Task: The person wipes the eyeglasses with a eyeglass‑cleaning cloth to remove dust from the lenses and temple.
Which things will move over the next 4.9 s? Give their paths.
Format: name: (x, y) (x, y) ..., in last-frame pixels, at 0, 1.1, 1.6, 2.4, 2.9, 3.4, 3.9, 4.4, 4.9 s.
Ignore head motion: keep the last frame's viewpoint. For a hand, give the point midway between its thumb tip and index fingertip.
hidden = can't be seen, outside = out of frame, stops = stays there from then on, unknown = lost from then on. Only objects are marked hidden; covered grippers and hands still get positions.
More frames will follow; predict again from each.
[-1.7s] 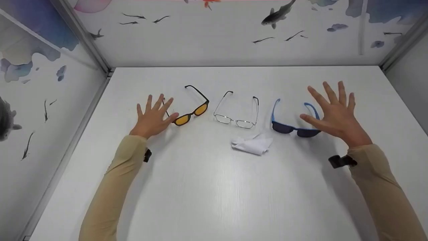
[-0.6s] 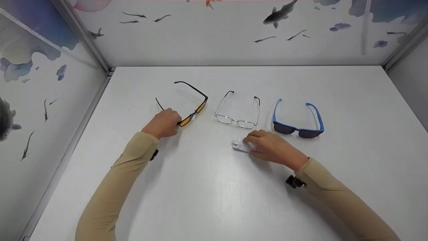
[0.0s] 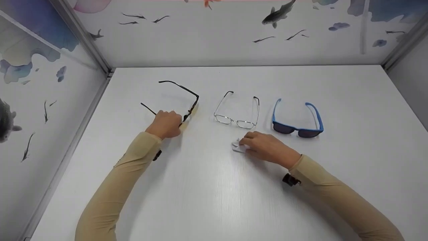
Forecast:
black-framed glasses with orange lenses: (189, 112) (208, 102) (233, 105) (257, 91) (257, 94) (259, 93) (263, 93) (262, 95) (260, 98)
white cleaning cloth: (239, 145) (239, 139) (253, 122) (253, 119) (260, 110) (266, 115) (272, 108) (272, 111) (274, 115)
left hand: (180, 128) (203, 119) (224, 121) (246, 111) (249, 112) (250, 113) (253, 113) (252, 114) (246, 115)
right hand: (247, 150) (245, 140) (253, 119) (253, 111) (258, 106) (262, 110) (268, 105) (266, 110) (272, 114)

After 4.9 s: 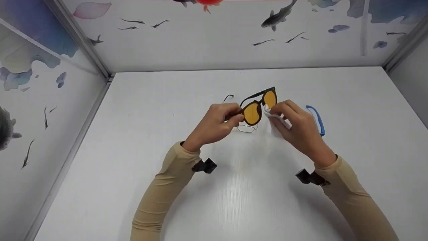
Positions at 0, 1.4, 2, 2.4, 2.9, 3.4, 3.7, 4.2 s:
black-framed glasses with orange lenses: (260, 102) (260, 107) (260, 106) (265, 110) (263, 100) (267, 108) stops
white cleaning cloth: (275, 119) (274, 113) (273, 111) (281, 102) (284, 114) (281, 104) (288, 112) (283, 117)
left hand: (246, 120) (246, 126) (247, 125) (251, 128) (249, 123) (256, 128) stops
right hand: (273, 118) (271, 109) (272, 108) (278, 101) (289, 105) (280, 101) (285, 103) (283, 113)

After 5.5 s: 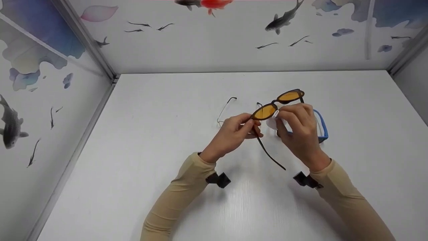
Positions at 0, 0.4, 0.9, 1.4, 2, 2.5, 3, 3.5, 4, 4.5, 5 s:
black-framed glasses with orange lenses: (275, 102) (276, 106) (276, 102) (273, 103) (274, 109) (278, 109) (280, 108) (282, 112) (278, 112) (272, 112) (278, 114)
white cleaning cloth: (273, 121) (269, 120) (262, 107) (256, 115) (262, 113) (267, 112) (271, 113) (270, 115) (270, 116) (289, 104) (286, 104)
left hand: (261, 125) (258, 125) (261, 127) (258, 126) (262, 134) (266, 135) (272, 135) (269, 137) (266, 134) (259, 132) (264, 134)
right hand: (278, 118) (273, 116) (268, 109) (263, 117) (267, 119) (272, 118) (277, 118) (273, 120) (278, 119) (295, 109) (291, 109)

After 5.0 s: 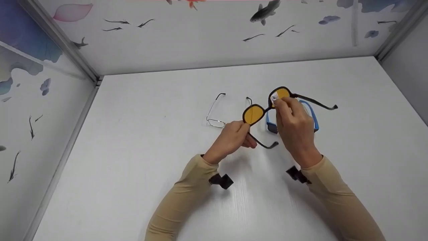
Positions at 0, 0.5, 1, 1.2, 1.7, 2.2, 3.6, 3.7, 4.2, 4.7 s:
black-framed glasses with orange lenses: (267, 110) (265, 102) (262, 105) (264, 107) (263, 106) (263, 108) (252, 99) (249, 96) (233, 91) (228, 92)
white cleaning cloth: (274, 99) (273, 90) (271, 96) (280, 92) (279, 117) (276, 121) (270, 120) (272, 124) (290, 130) (289, 129)
left hand: (254, 131) (251, 126) (250, 127) (251, 131) (251, 130) (250, 131) (239, 122) (236, 120) (222, 115) (216, 114)
right hand: (279, 104) (279, 94) (277, 98) (282, 94) (281, 94) (279, 103) (272, 114) (272, 118) (292, 121) (300, 122)

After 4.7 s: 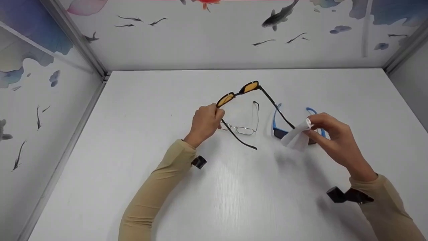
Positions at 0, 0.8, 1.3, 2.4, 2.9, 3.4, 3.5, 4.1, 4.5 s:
black-framed glasses with orange lenses: (237, 94) (249, 103) (255, 109) (240, 100) (230, 95) (230, 95) (231, 96) (239, 106) (242, 113)
white cleaning cloth: (297, 135) (292, 124) (284, 113) (283, 134) (280, 140) (271, 140) (272, 138) (279, 137) (277, 136)
left hand: (224, 116) (231, 125) (235, 130) (224, 120) (216, 116) (215, 116) (216, 117) (221, 127) (223, 133)
right hand: (308, 129) (297, 117) (292, 106) (291, 133) (288, 139) (283, 139) (283, 137) (286, 130) (285, 126)

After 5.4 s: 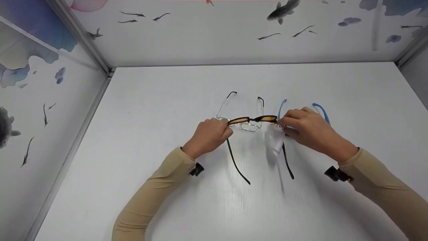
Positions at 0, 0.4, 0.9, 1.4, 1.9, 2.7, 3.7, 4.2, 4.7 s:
black-framed glasses with orange lenses: (252, 119) (247, 110) (235, 95) (241, 92) (251, 96) (265, 108) (272, 116) (271, 116) (258, 102)
white cleaning cloth: (275, 138) (283, 152) (287, 152) (253, 153) (245, 145) (250, 124) (248, 142) (255, 159) (260, 168)
left hand: (228, 132) (224, 126) (217, 116) (224, 114) (231, 119) (246, 125) (254, 134) (252, 129) (242, 118)
right hand: (284, 130) (288, 143) (291, 147) (266, 146) (251, 140) (254, 123) (261, 138) (260, 154) (267, 164)

